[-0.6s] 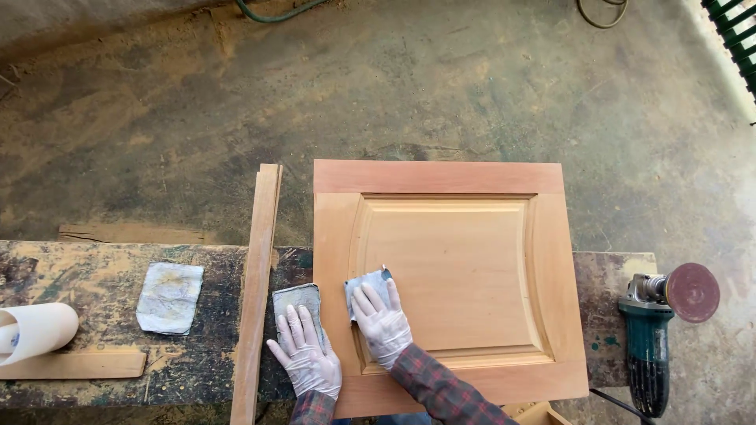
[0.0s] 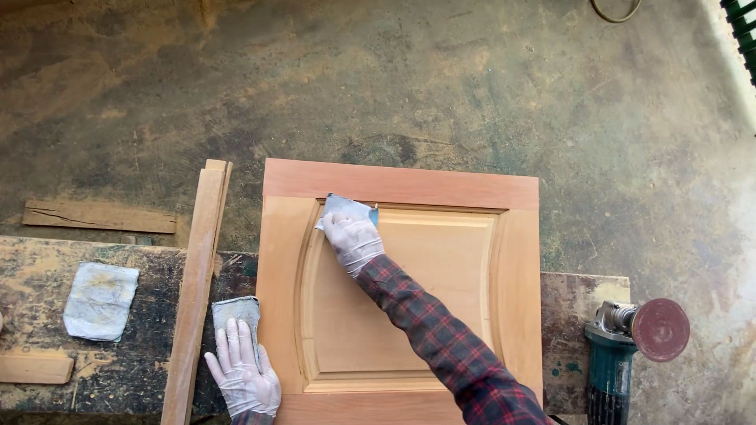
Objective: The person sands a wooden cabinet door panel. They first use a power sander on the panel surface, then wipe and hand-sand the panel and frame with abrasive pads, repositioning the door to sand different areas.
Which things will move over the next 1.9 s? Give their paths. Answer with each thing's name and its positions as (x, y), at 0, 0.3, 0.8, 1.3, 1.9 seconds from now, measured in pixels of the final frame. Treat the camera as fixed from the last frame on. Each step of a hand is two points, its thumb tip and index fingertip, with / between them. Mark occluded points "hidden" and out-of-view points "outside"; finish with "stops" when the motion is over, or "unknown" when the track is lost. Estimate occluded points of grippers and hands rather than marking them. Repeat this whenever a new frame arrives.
blue-gray sandpaper piece: (348, 214) (457, 216) (469, 214) (477, 215) (464, 238)
gray abrasive pad: (236, 321) (236, 321) (236, 321) (236, 321) (247, 333)
left hand: (263, 348)/(242, 322) (262, 346)/(242, 322) (264, 345)/(243, 323) (265, 347)/(244, 324) (264, 352)/(252, 335)
right hand: (348, 227)/(344, 223) (432, 223)/(427, 220) (449, 221)/(448, 221) (464, 224)/(461, 225) (461, 249)/(465, 248)

